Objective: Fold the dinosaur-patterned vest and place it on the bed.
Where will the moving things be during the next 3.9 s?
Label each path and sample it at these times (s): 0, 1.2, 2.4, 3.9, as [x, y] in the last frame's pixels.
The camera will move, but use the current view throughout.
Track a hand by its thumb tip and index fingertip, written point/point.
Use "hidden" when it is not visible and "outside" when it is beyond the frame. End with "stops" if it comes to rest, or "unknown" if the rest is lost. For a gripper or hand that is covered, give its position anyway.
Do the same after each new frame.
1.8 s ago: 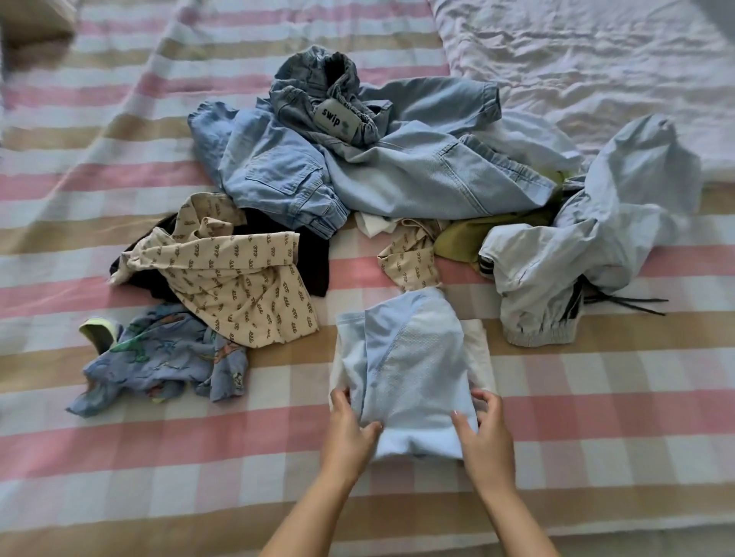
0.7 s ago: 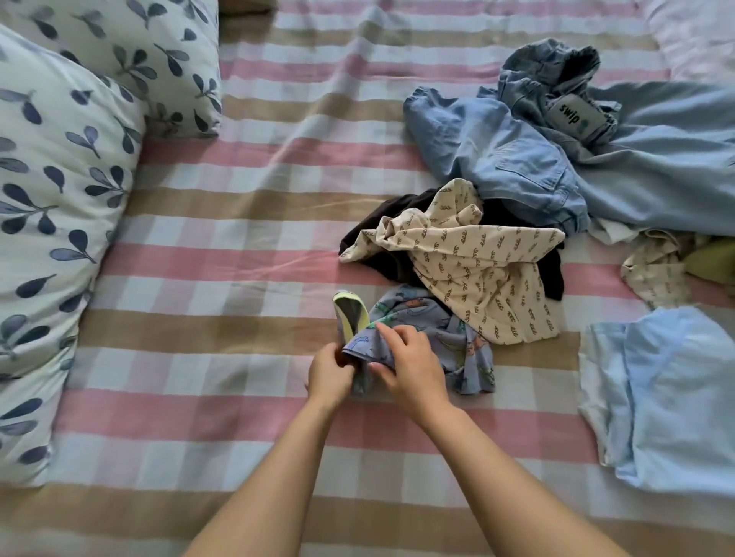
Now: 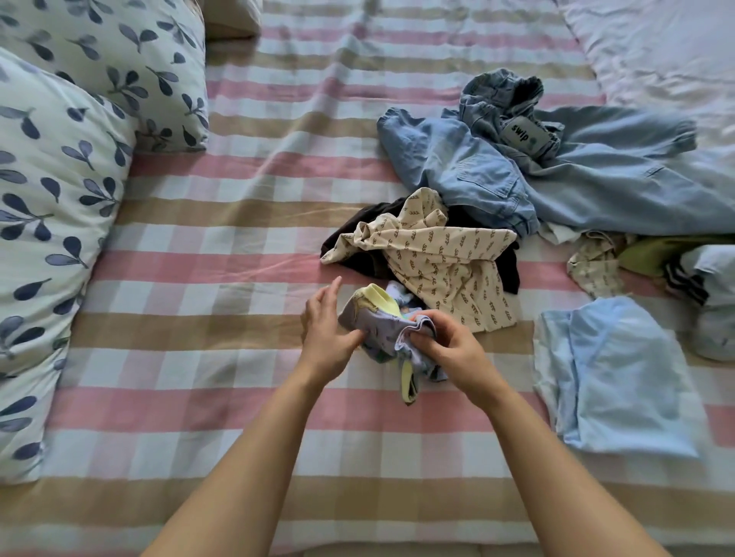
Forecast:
blue dinosaur-patterned vest: [390, 332] [505, 264] [550, 387] [402, 369]
left hand: [363, 327]/[344, 285] [475, 36]/outside [236, 245]/[228, 282] [330, 301]/[315, 282]
right hand: [406, 334]/[401, 327] [601, 260]/[671, 197] outside [484, 298]/[497, 279]

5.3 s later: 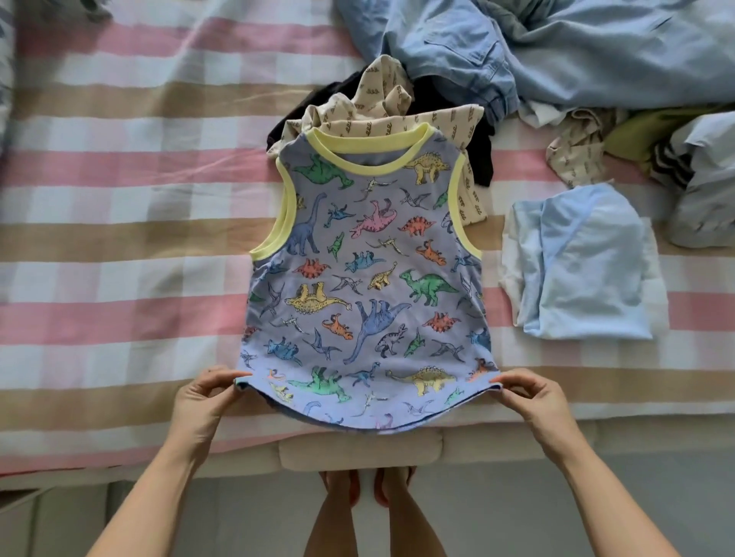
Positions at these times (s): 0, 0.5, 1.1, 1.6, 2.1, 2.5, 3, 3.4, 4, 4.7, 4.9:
blue dinosaur-patterned vest: [367, 287] [364, 218] [367, 214] [367, 211] [354, 318] [353, 317] [353, 317] [349, 319] [325, 319] [287, 326] [296, 328]
left hand: [258, 379]/[251, 373] [228, 182]/[235, 178] [261, 267]/[237, 262] [255, 263]/[246, 266] [228, 387]/[220, 386] [360, 331]/[345, 293] [433, 302]/[427, 282] [470, 279]/[434, 260] [312, 262]/[317, 252] [242, 295]/[217, 287] [265, 318]/[251, 328]
right hand: [493, 394]/[490, 384] [495, 162]/[496, 159] [465, 250]/[488, 238] [477, 262]/[479, 266] [478, 377]/[483, 373] [387, 339]/[404, 302] [458, 369]/[480, 358] [443, 371]/[452, 371] [302, 384]/[305, 382] [311, 322]/[339, 302] [338, 300]/[347, 296]

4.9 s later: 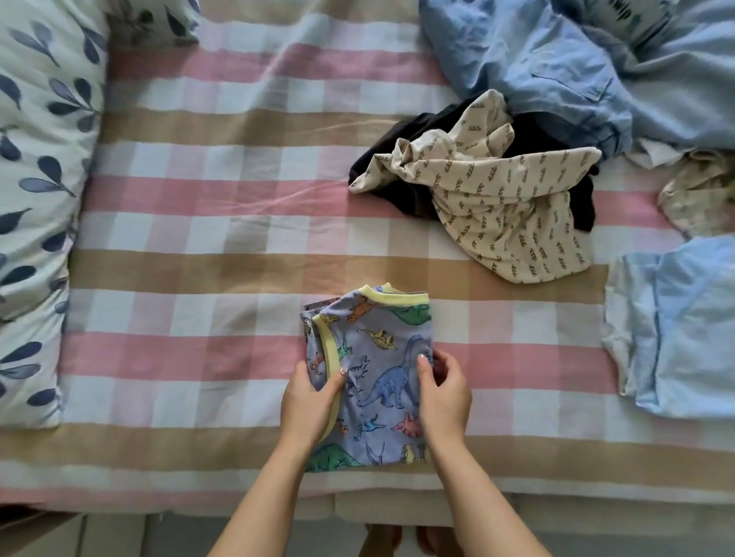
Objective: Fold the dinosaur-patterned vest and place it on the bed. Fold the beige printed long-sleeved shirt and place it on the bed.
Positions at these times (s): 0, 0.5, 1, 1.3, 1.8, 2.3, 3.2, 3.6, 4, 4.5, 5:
blue dinosaur-patterned vest: [373, 379] [423, 390] outside [732, 324] [724, 326] stops
beige printed long-sleeved shirt: [496, 187] [496, 187] [496, 187] [496, 187] [496, 187] [494, 196] [459, 276] [455, 270] [437, 299] [439, 300] [468, 357]
left hand: [341, 366]/[324, 374] [391, 384]/[381, 363] [704, 325]/[699, 282] [674, 314]/[645, 278] [673, 348]/[619, 318] [508, 270]/[509, 263] [427, 426]/[434, 421] [447, 309]/[428, 303] [340, 356]/[334, 340] [405, 358]/[412, 348] [370, 429]/[381, 422]
right hand: [422, 353]/[428, 346] [467, 366]/[458, 370] outside outside outside [560, 253]/[575, 244] [433, 454]/[432, 446] [454, 339]/[448, 314] [489, 392]/[483, 365] [467, 355]/[467, 368] [557, 423]/[562, 417]

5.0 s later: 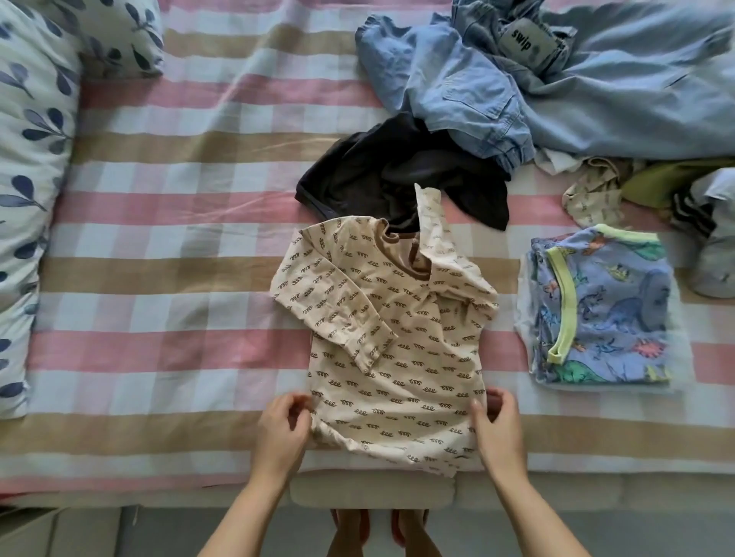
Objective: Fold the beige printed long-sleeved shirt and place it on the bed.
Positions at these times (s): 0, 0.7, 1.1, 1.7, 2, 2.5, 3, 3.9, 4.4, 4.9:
beige printed long-sleeved shirt: [393, 342] [395, 340] [397, 341] [332, 311] [333, 312] [332, 304] [358, 295] [347, 320] [335, 317] [294, 313]
left hand: [306, 409]/[314, 402] [356, 234]/[360, 229] [328, 251]/[317, 255] [240, 188]/[226, 192] [249, 206]/[241, 198] [428, 209]/[436, 199] [417, 190]/[406, 194] [293, 263]/[300, 253] [221, 360]/[202, 360] [64, 362]/[41, 368]
right hand: [473, 398]/[479, 393] [493, 234]/[490, 224] [518, 230]/[523, 212] [394, 184]/[396, 188] [381, 184]/[381, 184] [532, 214]/[535, 217] [619, 193]/[625, 198] [405, 263]/[398, 256] [224, 331]/[228, 325] [158, 347]/[160, 322]

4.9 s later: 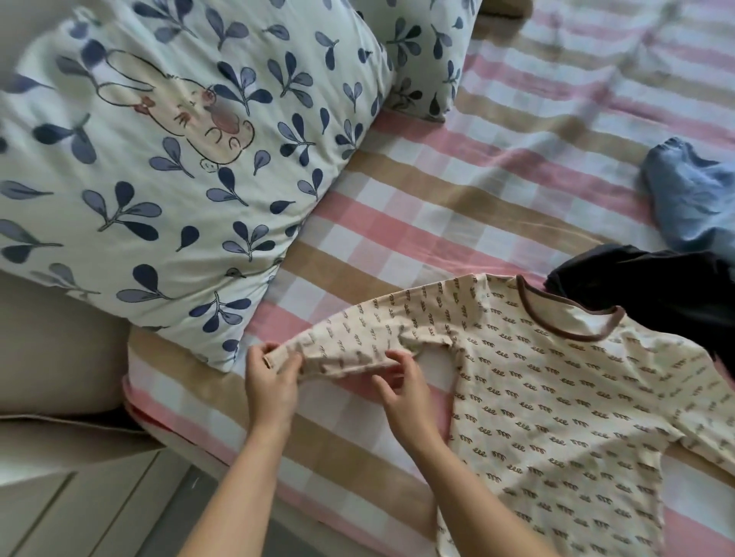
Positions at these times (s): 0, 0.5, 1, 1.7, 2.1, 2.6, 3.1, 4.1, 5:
beige printed long-sleeved shirt: [557, 425] [553, 407] [572, 412] [579, 426] [592, 422] [636, 416] [650, 439] [545, 444] [534, 461]
left hand: [299, 349]/[283, 348] [292, 329]/[295, 294] [491, 329]/[517, 298] [486, 334]/[470, 297] outside outside outside [459, 446]/[452, 440] [412, 485]/[413, 497]
right hand: [374, 375]/[382, 350] [372, 343]/[378, 322] [594, 341]/[578, 349] [654, 370]/[659, 378] outside outside outside [639, 532]/[646, 527] outside

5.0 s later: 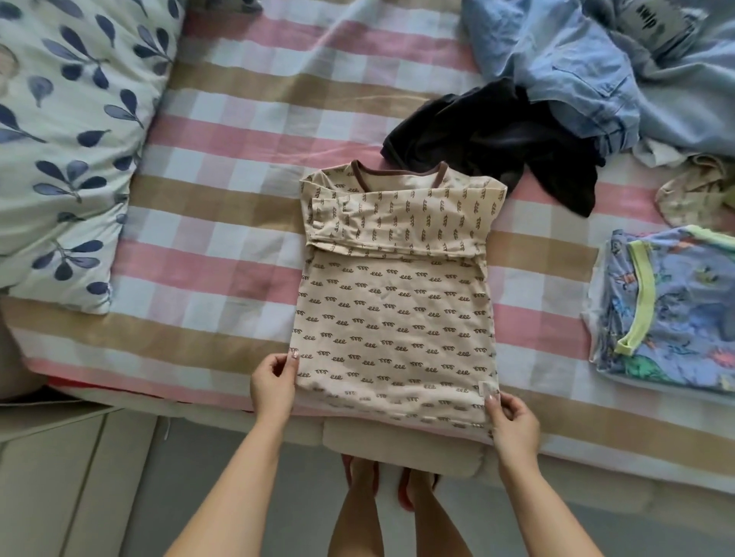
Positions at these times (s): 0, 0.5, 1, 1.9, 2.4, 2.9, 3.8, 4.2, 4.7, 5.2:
beige printed long-sleeved shirt: [396, 304] [396, 302] [398, 290] [399, 231] [391, 285] [393, 320] [399, 318] [380, 300] [338, 307] [340, 315]
left hand: [296, 352]/[298, 361] [286, 407]/[279, 401] [292, 378]/[292, 370] [304, 222]/[297, 228] [308, 288]/[305, 312] [371, 305]/[365, 294] [488, 286]/[483, 285] [386, 258]/[389, 252] [283, 274]/[282, 274] [318, 301]/[320, 303]
right hand: [486, 394]/[485, 393] [491, 429]/[491, 423] [507, 394]/[506, 386] [491, 231]/[495, 239] [481, 301]/[482, 331] [482, 350]/[477, 363] [469, 380]/[480, 396] [363, 374]/[373, 368] [326, 334]/[329, 318] [365, 309]/[368, 313]

